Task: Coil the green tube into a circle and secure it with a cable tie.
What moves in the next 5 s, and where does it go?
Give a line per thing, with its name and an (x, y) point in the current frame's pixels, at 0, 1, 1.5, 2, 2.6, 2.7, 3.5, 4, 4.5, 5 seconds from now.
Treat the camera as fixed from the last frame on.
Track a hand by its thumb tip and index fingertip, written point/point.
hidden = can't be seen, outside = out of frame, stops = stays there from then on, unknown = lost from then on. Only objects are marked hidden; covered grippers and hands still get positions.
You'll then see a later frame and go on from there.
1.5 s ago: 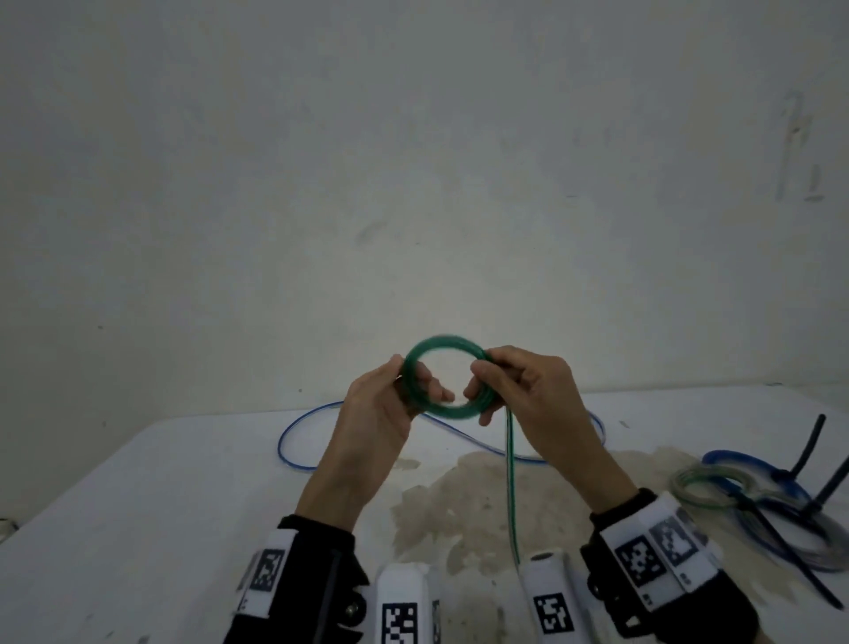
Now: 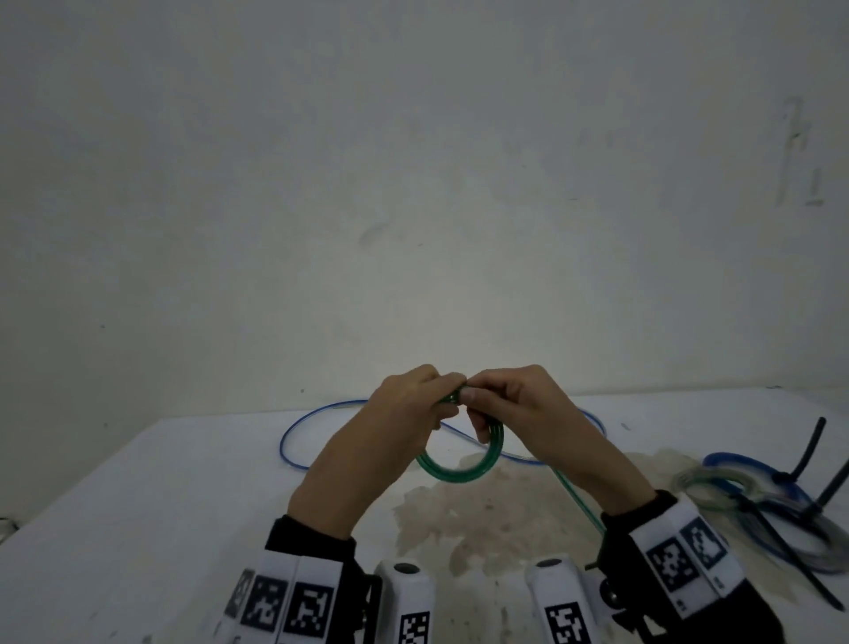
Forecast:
green tube: (459, 436) (446, 428) (426, 379) (436, 370) (441, 399) (428, 382) (429, 387) (436, 373) (441, 372) (447, 411)
left hand: (450, 401)/(474, 384) (437, 366)/(439, 410) (382, 337)/(403, 368) (406, 341)/(418, 363) (413, 353)/(429, 379) (392, 342)/(408, 363) (394, 343)/(409, 372) (386, 333)/(403, 363) (394, 340)/(416, 367) (428, 365)/(434, 398)
right hand: (463, 388)/(463, 416) (456, 391)/(444, 408) (456, 377)/(441, 389) (486, 353)/(453, 362) (465, 365)/(443, 386) (462, 369)/(440, 386) (459, 371)/(450, 398) (490, 350)/(466, 356) (481, 356)/(468, 357) (470, 369)/(450, 372)

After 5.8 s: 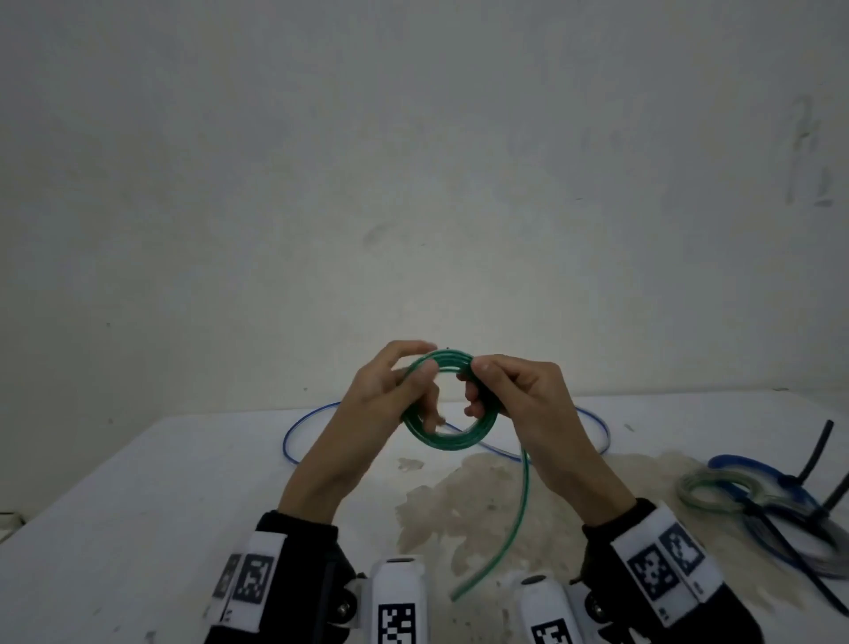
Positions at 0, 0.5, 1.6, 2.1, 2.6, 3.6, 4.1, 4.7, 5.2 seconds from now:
green tube: (450, 401) (432, 374) (433, 373) (453, 392) (444, 394) (454, 380) (463, 396) (542, 430) (564, 440)
left hand: (429, 364)/(441, 354) (402, 342)/(423, 360) (392, 343)/(408, 372) (424, 356)/(440, 378) (428, 362)/(434, 383) (423, 353)/(431, 370) (452, 383)/(454, 388) (515, 374)/(528, 416) (532, 380)/(549, 420)
right hand: (478, 360)/(463, 386) (481, 356)/(446, 372) (484, 359)/(450, 386) (494, 355)/(469, 386) (490, 359)/(464, 390) (488, 360)/(477, 329) (490, 373)/(483, 395) (576, 409)/(562, 427) (821, 558)/outside

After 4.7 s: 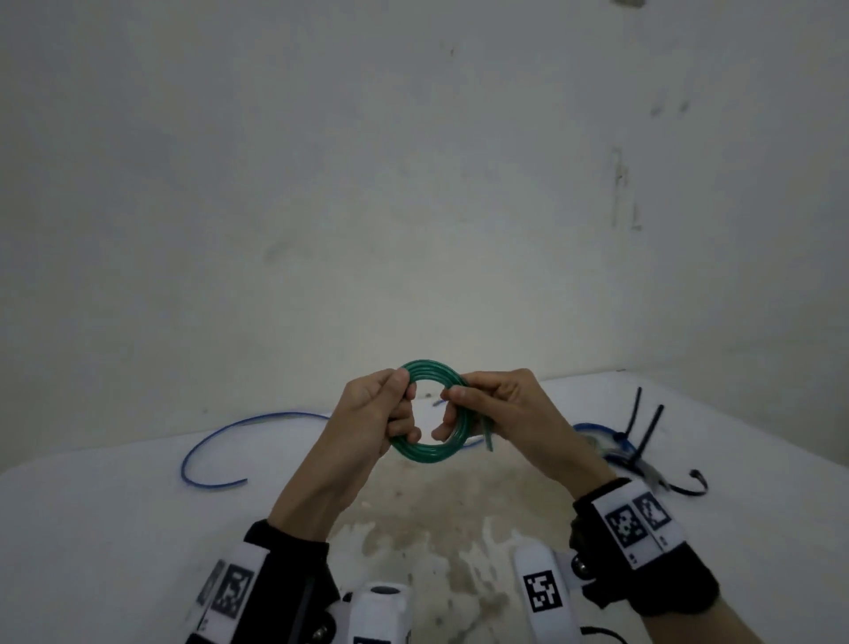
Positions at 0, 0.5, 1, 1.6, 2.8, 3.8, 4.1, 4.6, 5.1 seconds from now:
green tube: (427, 410) (442, 415) (436, 410) (446, 416) (408, 397) (369, 435) (316, 417) (340, 430) (354, 436)
white cable tie: hidden hidden hidden hidden hidden (422, 400) (396, 391) (377, 387) (349, 383)
left hand: (404, 367)/(414, 399) (417, 370)/(429, 400) (411, 366)/(422, 395) (421, 369)/(433, 399) (381, 359)/(383, 382) (358, 376)/(363, 416) (297, 372)/(305, 403) (342, 389)/(335, 412) (332, 394)/(337, 412)
right hand: (452, 390)/(443, 407) (630, 484)/(657, 490) (738, 487)/(734, 465) (702, 535)/(712, 525) (680, 406)/(687, 403) (414, 401)/(426, 399) (396, 393)/(402, 394) (375, 387)/(383, 388) (350, 382)/(354, 386)

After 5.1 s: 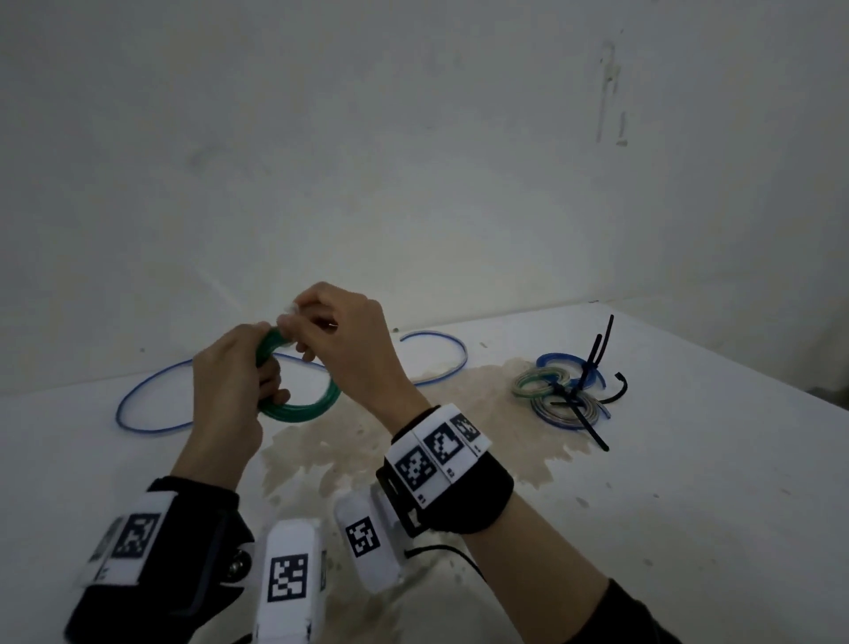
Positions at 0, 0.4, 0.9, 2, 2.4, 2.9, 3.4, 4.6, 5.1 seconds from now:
green tube: (297, 374) (313, 364) (318, 376) (295, 322) (297, 323) (300, 325) (293, 368) (273, 344) (299, 335)
white cable tie: (288, 313) (302, 297) (299, 311) (315, 322) (317, 338) (318, 321) (324, 320) (268, 292) (315, 292)
left hand: (269, 327)/(275, 348) (281, 319)/(295, 337) (291, 312)/(306, 320) (283, 302)/(291, 271) (292, 325)/(288, 285) (282, 321)/(279, 299) (302, 278)/(327, 280) (252, 270)/(263, 273) (260, 277)/(291, 315)
right hand: (288, 312)/(295, 317) (301, 295)/(306, 307) (312, 275)/(314, 291) (317, 270)/(304, 275) (307, 283)/(294, 296) (310, 272)/(298, 279) (324, 275)/(326, 287) (321, 280)/(292, 315) (318, 290)/(308, 318)

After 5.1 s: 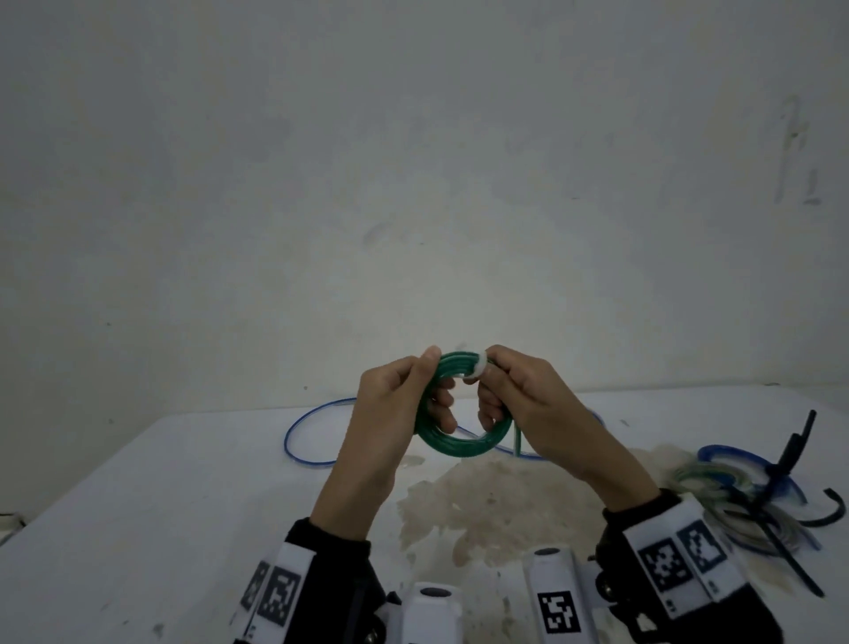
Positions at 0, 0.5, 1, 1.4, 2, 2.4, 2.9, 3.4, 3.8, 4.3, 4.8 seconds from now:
green tube: (463, 404) (470, 419) (473, 408) (473, 416) (489, 392) (476, 377) (454, 395) (434, 413) (450, 393) (445, 420) (456, 433)
white cable tie: (479, 364) (466, 368) (455, 372) (476, 366) (498, 382) (491, 368) (482, 378) (465, 391) (469, 385) (459, 379) (467, 377)
left hand: (435, 348)/(457, 384) (452, 373)/(473, 362) (441, 367)/(467, 381) (495, 373)/(476, 393) (510, 406)/(475, 387) (485, 387)/(469, 366) (478, 378)/(478, 360) (459, 388)/(452, 396) (464, 386)/(441, 413) (446, 375)/(432, 411) (446, 379)/(445, 419)
right hand: (481, 361)/(472, 388) (477, 365)/(447, 374) (490, 360)/(469, 384) (504, 335)/(478, 369) (508, 374)/(511, 395) (505, 372)/(504, 391) (495, 377)/(509, 395) (492, 402)/(480, 412) (472, 375)/(480, 397) (470, 367)/(463, 388) (478, 383)/(454, 375)

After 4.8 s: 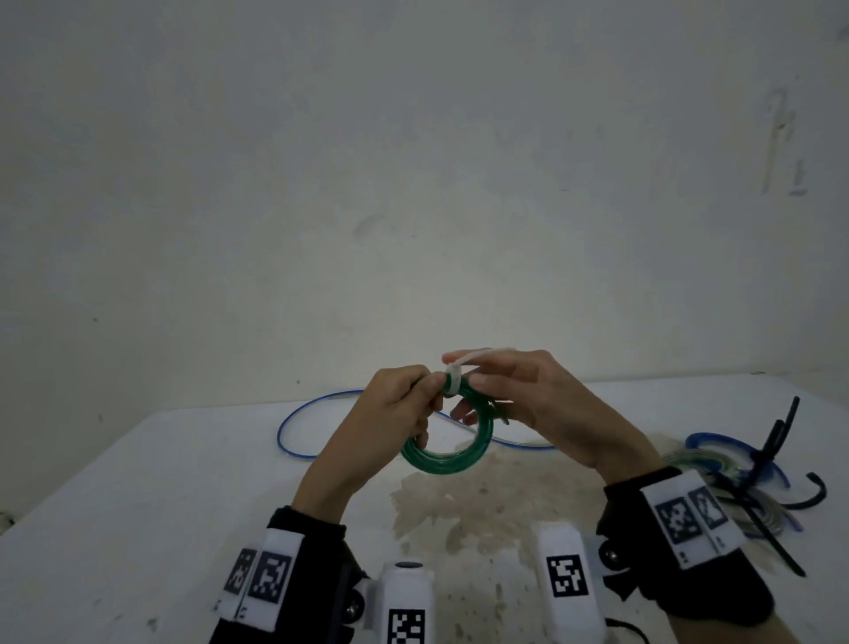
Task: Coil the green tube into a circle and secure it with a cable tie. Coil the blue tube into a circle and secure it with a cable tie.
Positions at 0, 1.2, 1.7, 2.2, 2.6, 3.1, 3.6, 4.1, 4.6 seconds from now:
green tube: (447, 424) (622, 444) (676, 468) (731, 492) (776, 512) stops
long blue tube: (443, 416) (443, 416) (443, 416) (443, 416) (443, 416) (449, 422) (457, 429) (468, 439) (437, 429)
white cable tie: (458, 368) (638, 375) hidden hidden hidden hidden hidden hidden hidden
left hand: (438, 370)/(436, 410) (517, 453)/(512, 467) unknown
right hand: (469, 374)/(445, 366) (660, 431)/(648, 439) unknown

